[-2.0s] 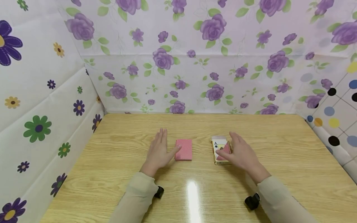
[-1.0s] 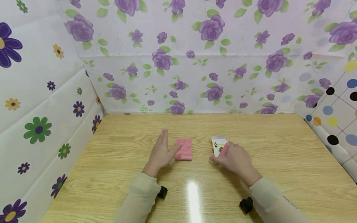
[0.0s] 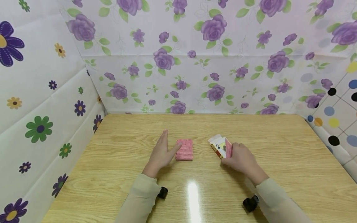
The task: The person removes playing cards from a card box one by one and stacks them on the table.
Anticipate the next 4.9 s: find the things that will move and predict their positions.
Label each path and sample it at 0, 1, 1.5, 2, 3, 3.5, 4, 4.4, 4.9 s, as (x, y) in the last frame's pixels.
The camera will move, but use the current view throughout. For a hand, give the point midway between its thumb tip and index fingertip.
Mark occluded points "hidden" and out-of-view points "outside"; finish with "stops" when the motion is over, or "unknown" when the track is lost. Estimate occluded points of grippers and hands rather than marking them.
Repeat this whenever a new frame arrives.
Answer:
playing card box: (222, 148) (217, 141) (217, 140) (217, 141) (216, 139) (217, 137) (217, 139) (216, 140) (214, 141)
right hand: (224, 154) (219, 142) (219, 141) (219, 142) (219, 139) (220, 137) (220, 138) (219, 139) (217, 140)

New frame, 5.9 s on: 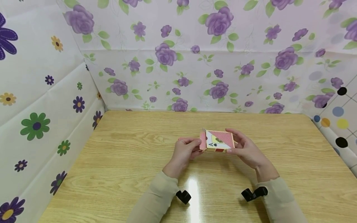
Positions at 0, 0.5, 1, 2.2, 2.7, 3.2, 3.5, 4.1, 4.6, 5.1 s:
playing card box: (220, 141) (221, 140) (222, 139) (225, 138) (226, 137) (227, 137) stops
red-backed playing card: (203, 141) (202, 140) (201, 139) (197, 136) (193, 135) (190, 136) (190, 138) (186, 140) (184, 142) (184, 143)
left hand: (199, 140) (195, 138) (192, 137) (183, 133) (180, 132) (178, 131) stops
right hand: (223, 139) (225, 138) (226, 138) (229, 136) (230, 136) (231, 135) (232, 135) stops

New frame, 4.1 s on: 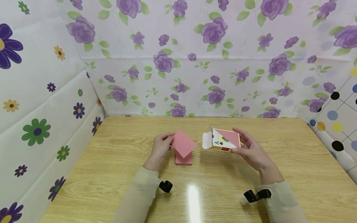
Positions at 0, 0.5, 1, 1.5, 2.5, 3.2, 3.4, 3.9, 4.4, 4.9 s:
red-backed playing card: (184, 144) (182, 146) (182, 147) (183, 148) (184, 151) (184, 152) stops
left hand: (173, 134) (173, 134) (175, 135) (176, 136) (180, 139) (181, 140) (180, 141) (181, 141) (181, 140) (180, 138)

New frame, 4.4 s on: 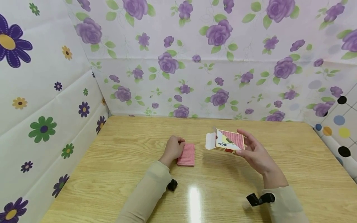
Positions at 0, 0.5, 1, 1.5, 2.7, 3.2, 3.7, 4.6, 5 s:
left hand: (183, 141) (183, 139) (182, 138) (186, 137) (193, 137) (197, 138) (200, 140) (204, 142) (205, 143)

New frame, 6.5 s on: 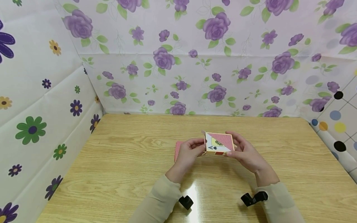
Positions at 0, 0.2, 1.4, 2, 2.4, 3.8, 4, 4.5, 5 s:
playing card box: (219, 143) (219, 143) (221, 143) (222, 142) (223, 141) (224, 141) stops
red-backed playing card: hidden hidden (204, 143) (204, 142) (204, 142) (202, 140) (202, 140) (201, 139) (198, 138)
left hand: (203, 142) (204, 142) (201, 142) (199, 141) (198, 140) (194, 137) (192, 137) (189, 135) (185, 134)

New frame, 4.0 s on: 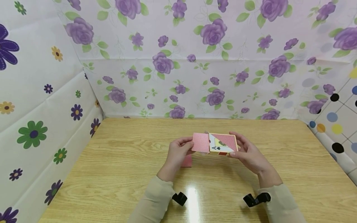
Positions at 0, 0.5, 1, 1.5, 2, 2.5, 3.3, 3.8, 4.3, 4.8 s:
red-backed playing card: (201, 142) (200, 141) (197, 140) (193, 139) (191, 141) (188, 143) (183, 149) (182, 150) stops
left hand: (192, 139) (188, 138) (184, 136) (180, 135) (178, 135) (177, 135) (176, 137) (174, 137) (176, 138) (178, 139)

